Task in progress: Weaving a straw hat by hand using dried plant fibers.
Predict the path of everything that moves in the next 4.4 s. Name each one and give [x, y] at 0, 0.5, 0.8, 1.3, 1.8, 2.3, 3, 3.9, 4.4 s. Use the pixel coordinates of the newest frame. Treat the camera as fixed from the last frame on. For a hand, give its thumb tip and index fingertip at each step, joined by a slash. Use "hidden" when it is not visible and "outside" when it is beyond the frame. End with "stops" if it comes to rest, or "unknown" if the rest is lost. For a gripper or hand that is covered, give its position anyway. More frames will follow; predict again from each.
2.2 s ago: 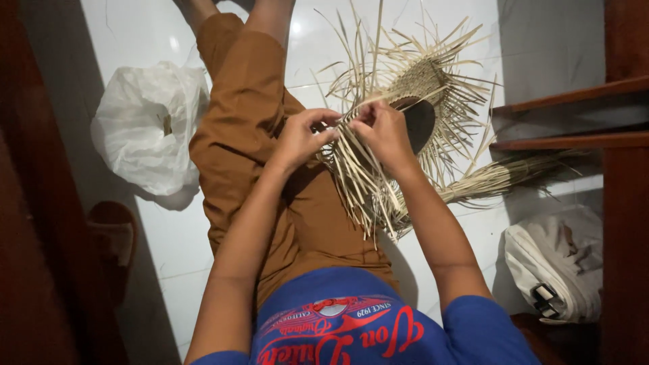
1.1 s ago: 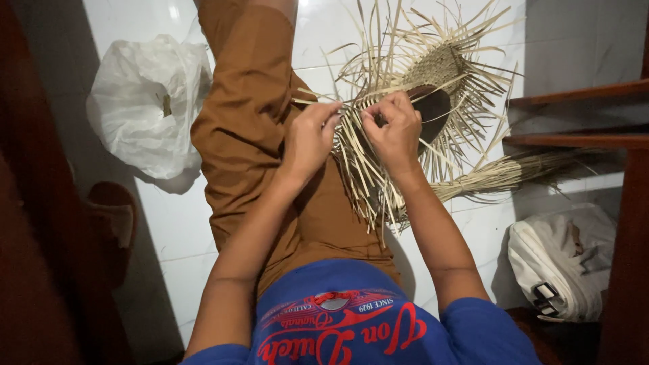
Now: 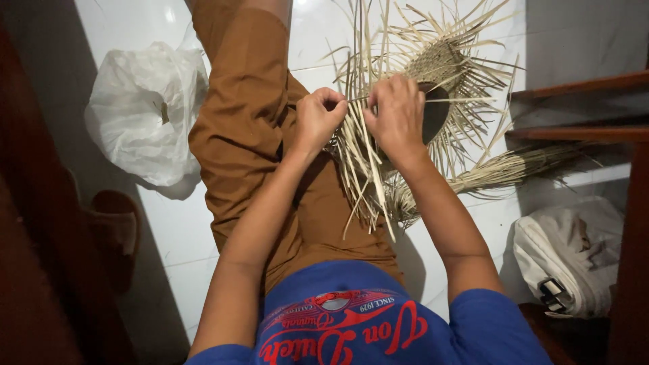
left hand: [345, 105]/[344, 103] [345, 104]/[347, 99] [348, 102]/[351, 95] [348, 101]/[352, 97] [353, 101]/[354, 101] [358, 102]/[353, 99] [366, 104]/[354, 105] [361, 103]/[349, 109] [366, 105]/[350, 110]
right hand: [367, 113]/[377, 106] [347, 104]/[354, 102] [352, 93]/[353, 94] [355, 105]/[356, 105] [360, 110]/[359, 109] [369, 103]/[371, 98] [362, 120]/[365, 127] [398, 182]/[395, 188] [391, 130]/[397, 135]

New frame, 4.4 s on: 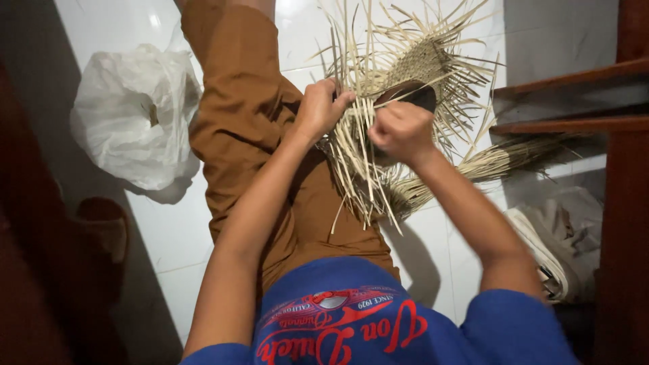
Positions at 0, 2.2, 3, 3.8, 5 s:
partly woven straw hat on a dark round mold: [399, 107] [407, 101] [416, 102] [409, 90] [402, 86]
left hand: [356, 98]/[340, 104] [172, 256]/[190, 242] [368, 90]/[365, 97] [376, 94]/[370, 91] [365, 89]/[365, 92]
right hand: [382, 122]/[388, 127] [249, 178]/[232, 165] [387, 89]/[392, 92] [393, 109]/[393, 99] [397, 31]/[400, 47]

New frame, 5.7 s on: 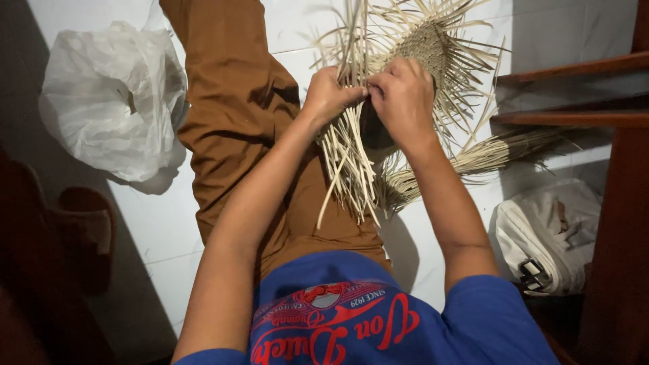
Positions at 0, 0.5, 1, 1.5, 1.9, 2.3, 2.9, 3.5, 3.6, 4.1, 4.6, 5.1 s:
left hand: [364, 93]/[354, 80] [363, 94]/[360, 94] [348, 93]/[352, 80] [367, 77]/[355, 60] [367, 63]/[347, 59] [335, 92]/[334, 88] [332, 84]/[335, 84] [324, 81]/[329, 91] [319, 83]/[333, 85] [326, 87]/[333, 85] [328, 88]/[336, 83] [332, 88]/[337, 89]
right hand: [373, 84]/[373, 81] [379, 79]/[381, 81] [377, 91]/[371, 88] [367, 89]/[374, 87] [350, 91]/[348, 98] [308, 138]/[308, 135] [354, 83]/[346, 72] [326, 71]/[338, 79] [326, 73]/[343, 84] [331, 77]/[344, 84] [335, 80]/[336, 80] [338, 95]/[343, 96]

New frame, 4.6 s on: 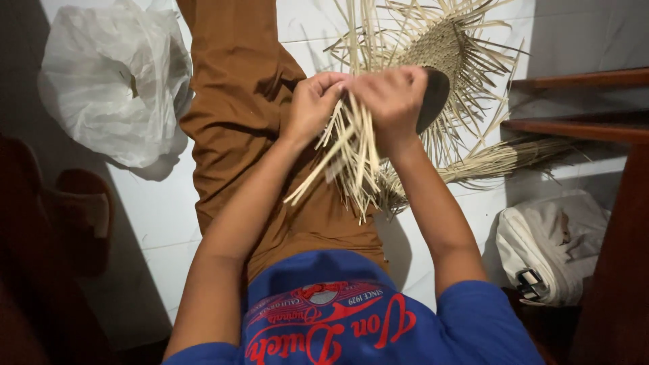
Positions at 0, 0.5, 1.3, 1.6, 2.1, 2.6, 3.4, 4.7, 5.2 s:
left hand: [342, 85]/[350, 80] [346, 86]/[351, 87] [348, 89]/[347, 93] [347, 87]/[345, 94] [347, 95]/[348, 97] [362, 83]/[354, 90] [354, 82]/[354, 87] [353, 85]/[354, 86] [359, 82]/[354, 92]
right hand: [351, 78]/[351, 78] [352, 93]/[357, 95] [358, 64]/[365, 71] [350, 111]/[352, 107] [359, 90]/[360, 94] [358, 72]/[360, 82] [366, 91]/[366, 101] [362, 86]/[369, 71] [363, 94]/[370, 102]

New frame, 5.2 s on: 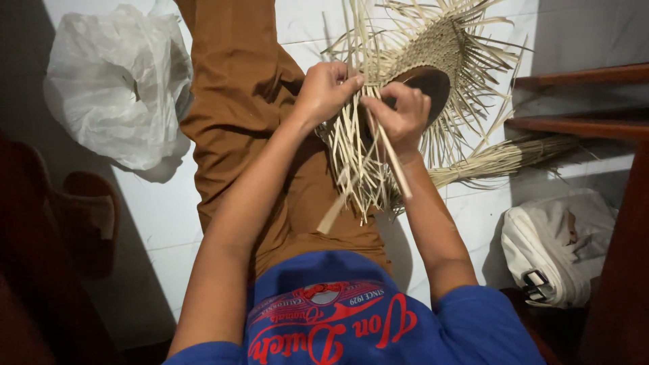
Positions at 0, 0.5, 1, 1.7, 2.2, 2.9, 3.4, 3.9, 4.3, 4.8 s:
partly woven straw hat on a dark round mold: [409, 94] [410, 94] [411, 95] [411, 95] [409, 93] [411, 92] [411, 93] [408, 92] [411, 93] [423, 94]
left hand: [361, 79]/[356, 89] [352, 88]/[358, 84] [357, 81]/[352, 88] [358, 92]/[356, 90] [364, 89]/[360, 87] [365, 81]/[363, 86] [367, 76]/[364, 84] [364, 85]/[365, 82] [375, 89]/[370, 81] [372, 91]/[365, 90]
right hand: [365, 91]/[372, 99] [364, 44]/[375, 53] [371, 66]/[379, 78] [371, 88]/[372, 89] [384, 55]/[390, 56] [374, 78]/[380, 80] [378, 79]/[383, 91] [390, 55]/[398, 68] [383, 75]/[390, 80] [390, 82]/[398, 87]

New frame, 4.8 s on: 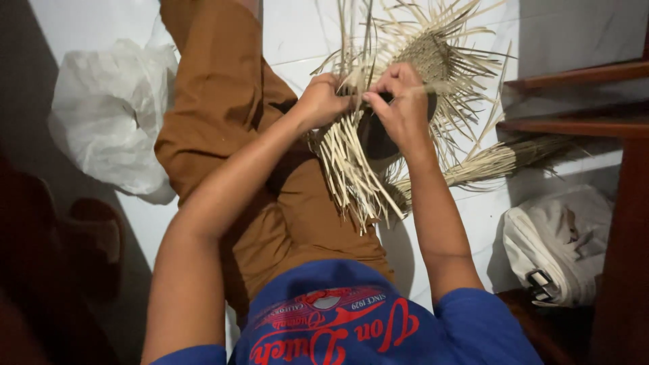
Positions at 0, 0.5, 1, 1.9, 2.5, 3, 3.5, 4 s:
left hand: [352, 102]/[346, 101] [363, 99]/[354, 103] [368, 100]/[360, 102] [360, 103]/[354, 104] [364, 104]/[360, 99] [368, 102]/[363, 97] [365, 93]/[356, 81] [336, 95]/[326, 88]
right hand: [367, 93]/[375, 97] [372, 91]/[378, 89] [370, 91]/[376, 90] [380, 74]/[379, 69] [383, 78]/[396, 84] [370, 140]/[366, 133] [370, 105]/[371, 98] [308, 129]/[307, 132]

